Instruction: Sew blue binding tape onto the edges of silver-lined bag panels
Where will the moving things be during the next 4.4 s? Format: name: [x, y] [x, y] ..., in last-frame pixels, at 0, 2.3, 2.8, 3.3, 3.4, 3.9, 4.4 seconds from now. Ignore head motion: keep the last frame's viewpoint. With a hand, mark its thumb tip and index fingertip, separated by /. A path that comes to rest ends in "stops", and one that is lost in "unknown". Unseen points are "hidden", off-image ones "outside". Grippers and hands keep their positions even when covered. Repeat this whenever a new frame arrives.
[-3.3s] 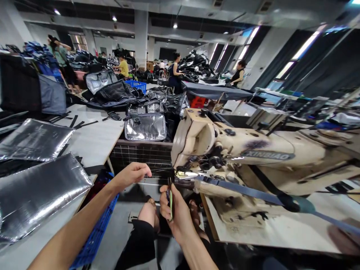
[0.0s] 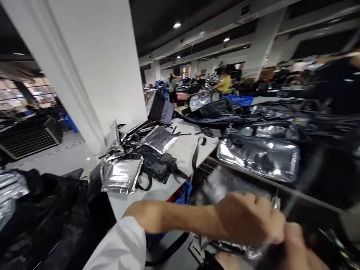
silver-lined bag panel: [233, 197] [256, 235] [266, 236] [279, 264] outside [230, 253] [269, 231]
right hand: [280, 228]/[266, 224] outside unknown

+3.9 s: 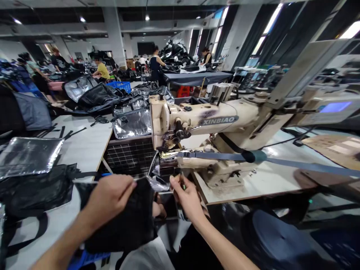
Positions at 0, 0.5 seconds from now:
green thread snips: [183, 184] [170, 185]
silver-lined bag panel: [132, 210] [146, 174]
left hand: [136, 184]/[131, 191] [146, 159]/[145, 163]
right hand: [173, 176]/[174, 188] [157, 177]/[160, 185]

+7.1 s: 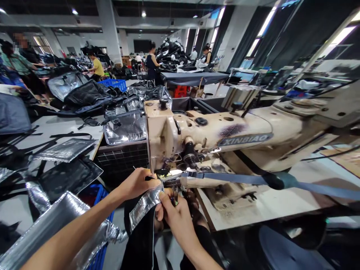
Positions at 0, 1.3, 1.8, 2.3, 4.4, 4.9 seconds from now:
green thread snips: [174, 198] [171, 216] hidden hidden hidden hidden
silver-lined bag panel: [65, 149] [65, 149] [65, 149] [65, 149] [65, 149] [55, 156]
silver-lined bag panel: [118, 225] [95, 224] [64, 252] [111, 234] hidden [141, 181]
left hand: [160, 182]/[154, 188] [152, 160]/[152, 164] [99, 213]/[96, 216] [155, 210]/[143, 209] [94, 152]/[96, 147] [20, 166]/[14, 167]
right hand: [160, 190]/[159, 208] [155, 206]/[150, 209] [131, 207]/[134, 191] unknown

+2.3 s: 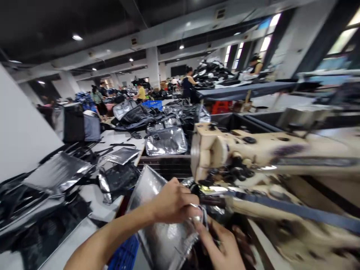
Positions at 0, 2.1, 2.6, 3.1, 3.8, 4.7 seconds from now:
green thread snips: hidden hidden hidden [175, 196] [201, 250] [221, 206]
silver-lined bag panel: [121, 155] [121, 155] [115, 157] [64, 89] [130, 230] [174, 217]
silver-lined bag panel: [163, 221] hidden [178, 193] [178, 193] [178, 193] hidden
left hand: [201, 214]/[189, 210] [142, 157]/[144, 153] [99, 160]/[96, 160] [49, 64]/[58, 69] [184, 227]/[188, 217] [204, 193]/[198, 196]

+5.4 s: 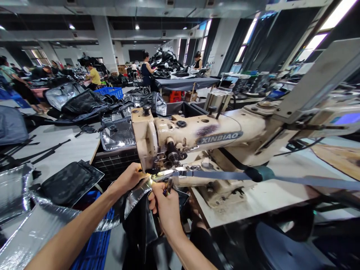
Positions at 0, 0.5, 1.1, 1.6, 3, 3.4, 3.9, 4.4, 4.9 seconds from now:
green thread snips: [168, 187] [161, 212] [146, 210] [154, 212] [162, 210] [138, 219] [127, 228] [125, 200] [157, 213]
silver-lined bag panel: [129, 208] [129, 205] [37, 269] [112, 214] [123, 211] [129, 198] [129, 198] [129, 198] hidden
silver-lined bag panel: [69, 183] [69, 183] [69, 183] [69, 183] [69, 183] [69, 183] [32, 202] outside [71, 258]
left hand: [148, 176]/[145, 181] [147, 166]/[143, 172] [84, 216]/[81, 219] [144, 193]/[143, 196] unknown
right hand: [153, 182]/[152, 197] [146, 202]/[143, 206] [134, 206]/[133, 208] [141, 206]/[145, 218] [149, 202]/[147, 207] [127, 221]/[127, 209] [113, 229]/[113, 221] [102, 200]/[114, 192] [143, 204]/[146, 215]

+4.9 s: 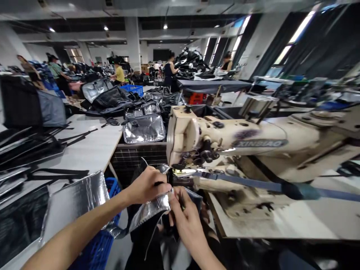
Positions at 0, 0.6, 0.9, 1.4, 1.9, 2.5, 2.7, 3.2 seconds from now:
green thread snips: [181, 202] [188, 188] [188, 182] [186, 203] [168, 208] [179, 197] [184, 193] [189, 185]
silver-lined bag panel: [124, 214] [139, 198] [146, 194] [142, 196] [94, 208] [146, 197] [151, 203] [154, 202]
left hand: [171, 185]/[161, 190] [176, 176]/[171, 182] [172, 170]/[167, 174] [168, 163]/[163, 167] [119, 196]/[122, 196] [170, 183]/[169, 184] [174, 180]/[170, 184] [173, 176]/[166, 181]
right hand: [169, 192]/[169, 203] [175, 181]/[174, 199] [177, 175]/[174, 192] [172, 192]/[169, 201] [157, 200]/[156, 207] [168, 189]/[168, 203] [174, 185]/[173, 201] [177, 178]/[177, 198]

